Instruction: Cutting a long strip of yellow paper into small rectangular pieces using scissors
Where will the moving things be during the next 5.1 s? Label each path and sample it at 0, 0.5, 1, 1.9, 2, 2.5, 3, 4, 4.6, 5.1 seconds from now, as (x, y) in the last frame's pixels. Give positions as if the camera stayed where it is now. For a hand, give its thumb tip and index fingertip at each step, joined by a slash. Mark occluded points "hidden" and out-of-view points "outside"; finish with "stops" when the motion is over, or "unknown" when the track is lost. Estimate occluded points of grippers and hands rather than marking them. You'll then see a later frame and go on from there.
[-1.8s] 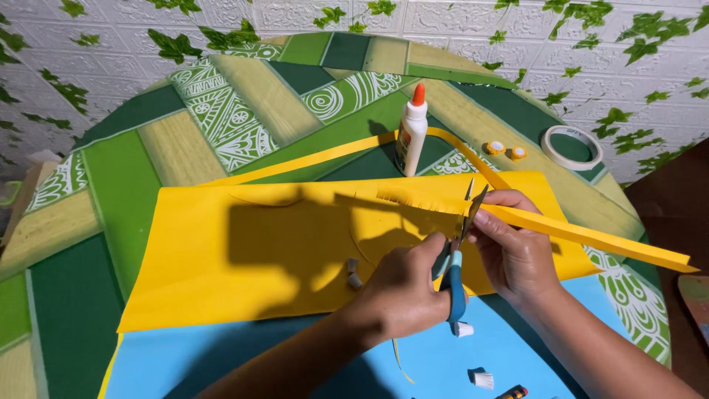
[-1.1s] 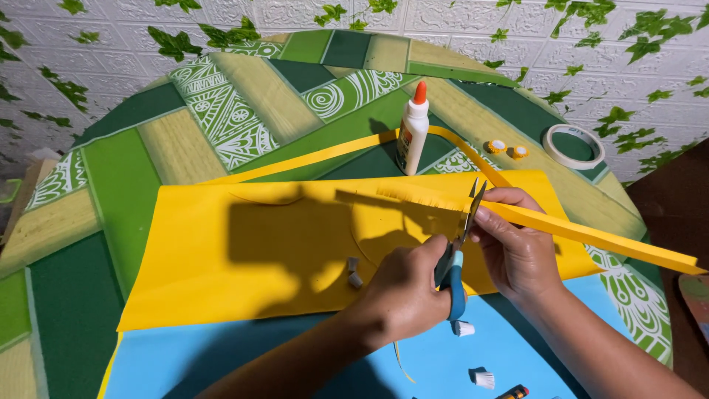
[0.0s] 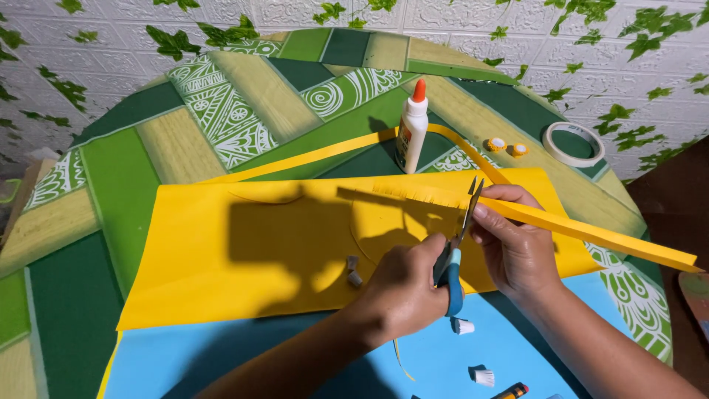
folded yellow paper strip with fringe: (530, 216) (528, 215) (528, 213) (519, 213) (521, 213) (517, 213) stops

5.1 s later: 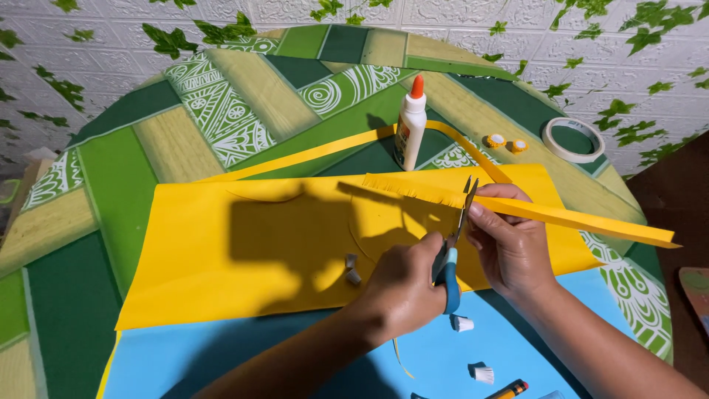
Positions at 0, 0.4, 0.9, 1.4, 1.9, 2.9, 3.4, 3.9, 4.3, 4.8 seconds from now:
folded yellow paper strip with fringe: (514, 207) (508, 207) (507, 207) (504, 205) (487, 203) (491, 204) (489, 205) (495, 203) (486, 206) (483, 205)

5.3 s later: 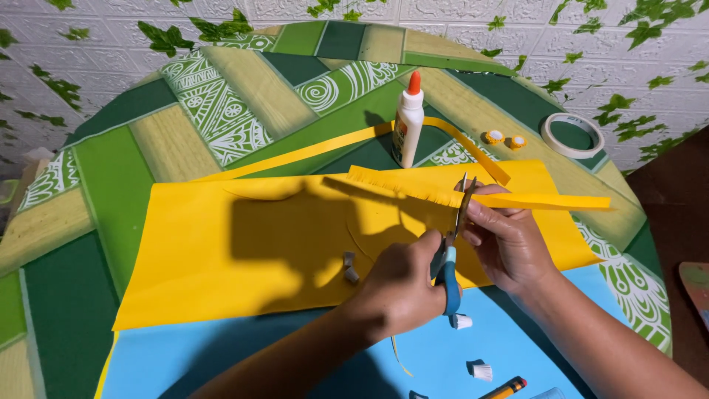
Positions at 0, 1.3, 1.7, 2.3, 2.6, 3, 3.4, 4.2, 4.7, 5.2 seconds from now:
folded yellow paper strip with fringe: (481, 201) (486, 200) (480, 202) (482, 201) (479, 202) (483, 201) (486, 198) (476, 202) (475, 200) (494, 189)
left hand: (443, 283)/(429, 270) (440, 281)/(432, 267) (444, 284)/(429, 269) (440, 283)/(429, 269) (447, 288)/(429, 270) (442, 285)/(428, 269) (436, 275)/(434, 262) (447, 285)/(432, 270) (448, 288)/(432, 273) (455, 252)/(444, 253)
right hand: (468, 208)/(476, 194) (471, 207)/(477, 197) (468, 208)/(474, 197) (468, 206)/(474, 198) (466, 209)/(471, 197) (467, 207)/(472, 196) (467, 205)/(475, 196) (465, 211)/(470, 196) (466, 210)/(472, 196) (473, 188)/(475, 189)

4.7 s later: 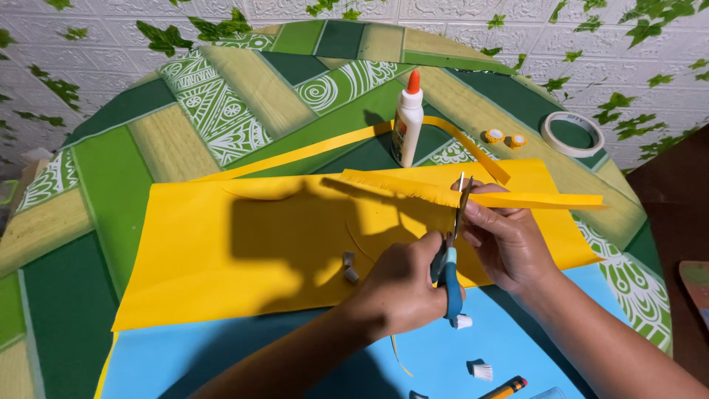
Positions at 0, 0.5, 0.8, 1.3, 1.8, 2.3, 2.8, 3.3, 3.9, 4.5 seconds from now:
blue-handled scissors: (451, 239) (458, 226) (458, 224) (454, 226) (453, 228) (451, 226) (452, 227) (455, 228) stops
folded yellow paper strip with fringe: (475, 199) (494, 188) (497, 186) (485, 191) (482, 191) (480, 191) (486, 191) stops
left hand: (448, 287)/(432, 272) (455, 252)/(444, 252) (458, 256)/(444, 250) (456, 259)/(441, 247) (455, 259)/(438, 256) (453, 255)/(440, 254) (452, 256)/(441, 253) (448, 265)/(438, 255) (447, 263)/(433, 258) (451, 271)/(438, 260)
right hand: (466, 209)/(472, 195) (473, 186)/(475, 188) (477, 183)/(479, 183) (469, 190)/(470, 185) (468, 194)/(469, 188) (467, 195)/(468, 188) (468, 195)/(469, 185) (473, 196)/(475, 180) stops

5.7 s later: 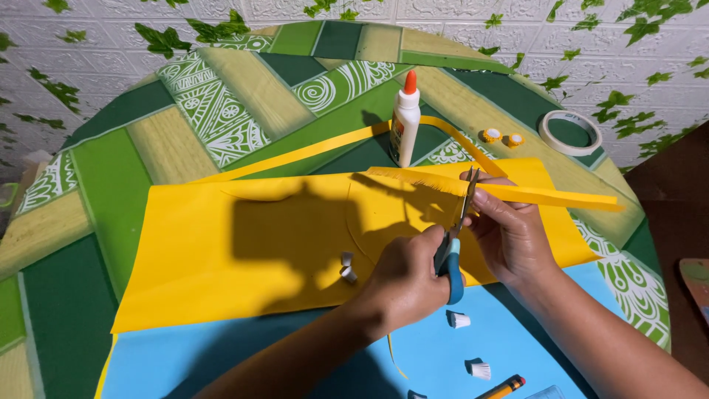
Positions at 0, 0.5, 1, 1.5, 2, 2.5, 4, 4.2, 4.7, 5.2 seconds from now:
left hand: (444, 269)/(433, 265) (447, 277)/(436, 263) (445, 277)/(436, 263) (446, 279)/(434, 262) (437, 273)/(430, 265) (446, 275)/(438, 257) (442, 269)/(431, 267) (451, 282)/(439, 265) stops

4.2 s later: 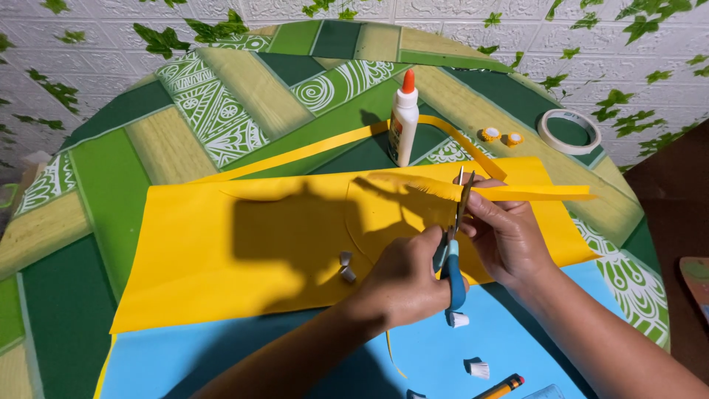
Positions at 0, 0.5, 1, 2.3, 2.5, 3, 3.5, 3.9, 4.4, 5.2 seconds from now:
left hand: (450, 281)/(438, 264) (451, 283)/(437, 267) (451, 281)/(439, 266) (439, 269)/(430, 263) (451, 282)/(437, 267) stops

